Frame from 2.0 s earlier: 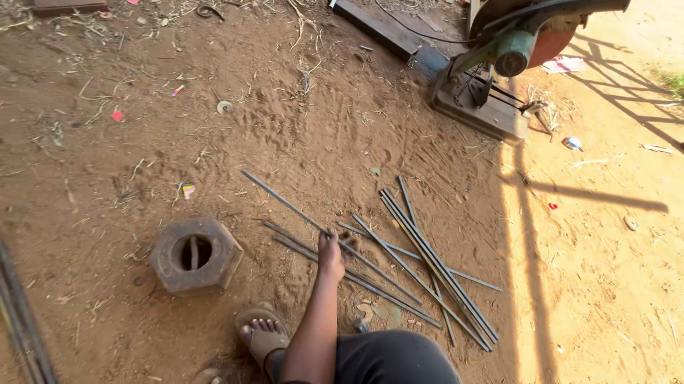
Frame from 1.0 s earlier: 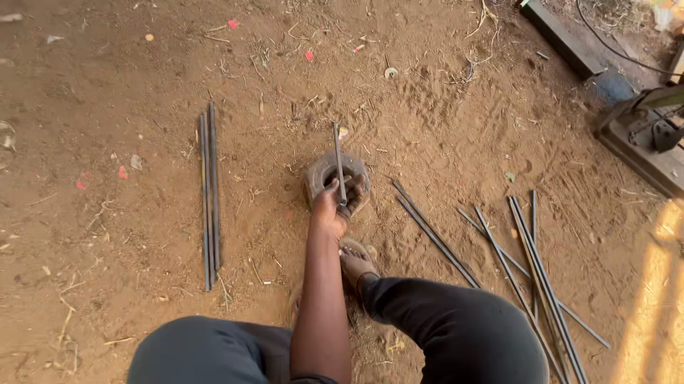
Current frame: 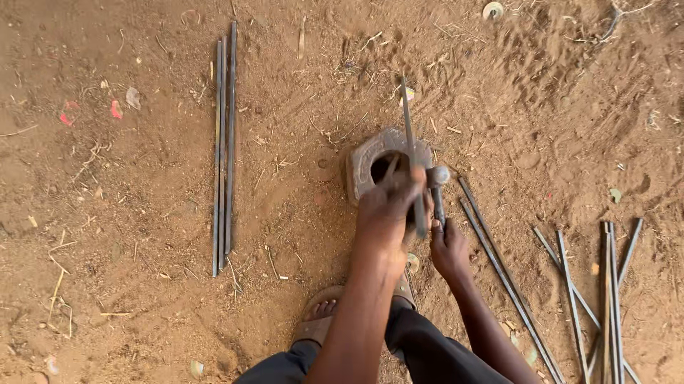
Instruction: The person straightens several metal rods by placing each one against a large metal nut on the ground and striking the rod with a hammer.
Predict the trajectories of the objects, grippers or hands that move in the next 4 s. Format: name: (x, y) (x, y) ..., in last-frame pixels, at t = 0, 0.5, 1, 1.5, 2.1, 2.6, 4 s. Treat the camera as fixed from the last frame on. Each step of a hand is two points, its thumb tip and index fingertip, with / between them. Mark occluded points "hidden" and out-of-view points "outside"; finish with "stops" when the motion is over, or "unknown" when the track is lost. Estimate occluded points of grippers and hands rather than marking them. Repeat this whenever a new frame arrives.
long thin metal rod: (411, 155) (398, 154) (397, 134) (399, 138) (392, 147) (413, 134) (395, 141)
small sledgehammer with metal handle: (436, 192) (434, 192) (410, 158) (410, 170) (421, 174) (437, 183) (436, 179)
left hand: (421, 181)/(422, 191) (384, 240)/(387, 247) (381, 216)/(385, 230) (381, 211)/(384, 226) (378, 216)/(379, 230) (408, 148)/(433, 156) (384, 226)/(389, 235)
right hand: (436, 225)/(437, 235) (441, 219)/(436, 228) (421, 187)/(420, 193) (421, 195)/(422, 193) (431, 207)/(427, 215) (437, 208)/(438, 217) (442, 206)/(438, 222)

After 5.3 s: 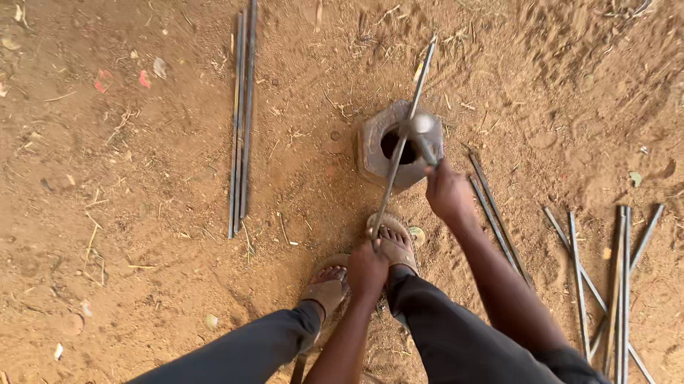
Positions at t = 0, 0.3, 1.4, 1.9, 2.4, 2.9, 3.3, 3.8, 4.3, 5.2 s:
long thin metal rod: (401, 147) (393, 170) (377, 190) (374, 187) (373, 199) (373, 200) (375, 201) (385, 172) (402, 82) (449, 61)
small sledgehammer with metal handle: (423, 141) (465, 103) (425, 85) (424, 74) (424, 96) (418, 95) (420, 98) (437, 144) (441, 150) (441, 156)
left hand: (381, 246)/(374, 247) (368, 265)/(361, 268) (350, 289)/(347, 296) (344, 285)/(342, 296) (345, 289)/(343, 299) (342, 294)/(340, 299) (345, 292)/(343, 301) (361, 247)/(351, 251) (376, 153)/(375, 162) (445, 92)/(445, 77)
right hand: (439, 164)/(441, 165) (457, 140)/(455, 145) (435, 107)/(440, 113) (431, 103)/(437, 110) (430, 123)/(441, 119) (428, 115)/(431, 132) (433, 111)/(434, 122) (441, 172)/(446, 179) (445, 178)/(446, 189) (443, 184)/(443, 198)

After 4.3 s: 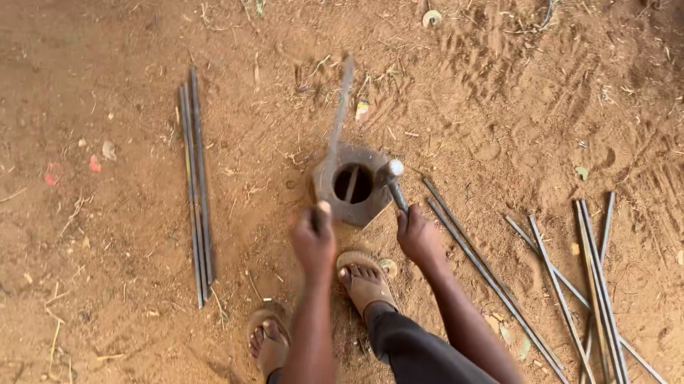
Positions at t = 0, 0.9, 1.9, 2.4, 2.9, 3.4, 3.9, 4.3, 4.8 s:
long thin metal rod: (336, 137) (353, 128) (356, 132) (357, 173) (360, 157) (355, 160) (360, 157) (364, 157) (356, 149)
small sledgehammer with metal handle: (393, 186) (394, 193) (396, 196) (398, 196) (404, 202) (407, 195) (398, 168) (377, 204) (390, 189)
left hand: (324, 207)/(328, 215) (355, 157)/(356, 140) (352, 155)/(373, 149) (368, 244)/(375, 248) (353, 245)/(356, 250) (355, 243)/(360, 255) (354, 248)/(358, 259) (355, 245)/(361, 262) (361, 221)/(378, 229)
right hand: (403, 212)/(407, 222) (401, 220)/(405, 232) (403, 224)/(408, 235) (407, 224)/(410, 235) (413, 230)/(413, 241) (417, 227)/(414, 235) (404, 202)/(403, 206) (390, 226)/(393, 230) (403, 218)/(405, 224)

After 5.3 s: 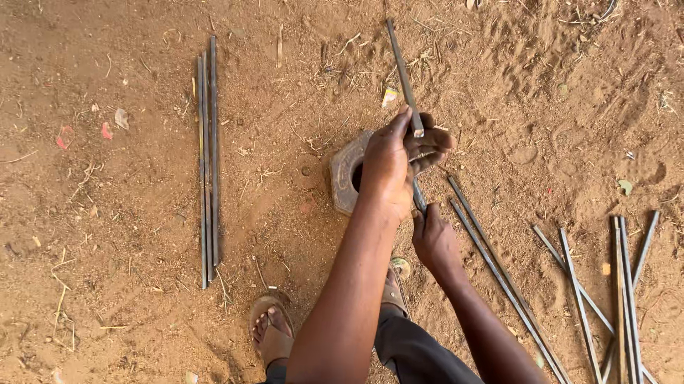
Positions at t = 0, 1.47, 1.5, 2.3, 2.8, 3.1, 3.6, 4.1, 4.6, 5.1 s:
long thin metal rod: (404, 79) (358, 199) (358, 197) (361, 206) (362, 231) (360, 226) (352, 214) (353, 213) (358, 205) (350, 199)
small sledgehammer with metal handle: (417, 190) (433, 165) (426, 166) (401, 145) (378, 114) (396, 62) (407, 44) (400, 63) (371, 67) (402, 47)
left hand: (405, 109)/(433, 123) (334, 305)/(332, 301) (335, 308)/(333, 304) (341, 316)/(343, 321) (346, 331)/(349, 344) (345, 326)/(347, 342) (337, 311)/(342, 324) (336, 305)/(342, 324) (344, 298)/(348, 313) (332, 295)/(341, 308)
right hand: (419, 212)/(424, 219) (425, 194)/(422, 197) (422, 192)/(418, 194) (413, 183)/(413, 192) (392, 135)/(398, 141) (406, 109)/(403, 117) (418, 90)/(412, 105) (407, 90)/(410, 104) (386, 93)/(390, 105) (410, 80)/(406, 94)

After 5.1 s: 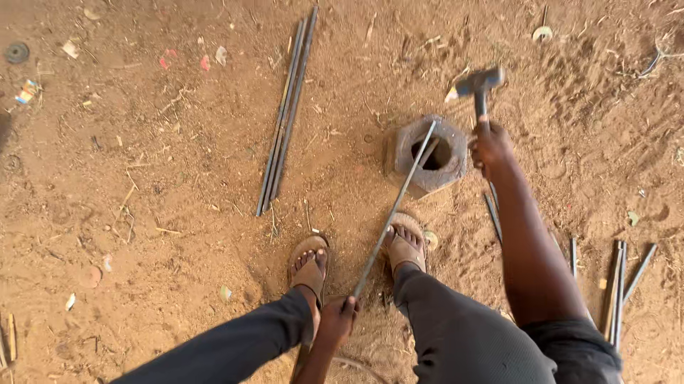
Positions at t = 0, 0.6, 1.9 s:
small sledgehammer with metal handle: (480, 97) (453, 115) (464, 126)
left hand: (354, 297)/(359, 313) (356, 300)/(359, 304) (346, 290)/(339, 289)
right hand: (480, 124)/(472, 136) (455, 138)/(462, 133) (460, 149)/(468, 147)

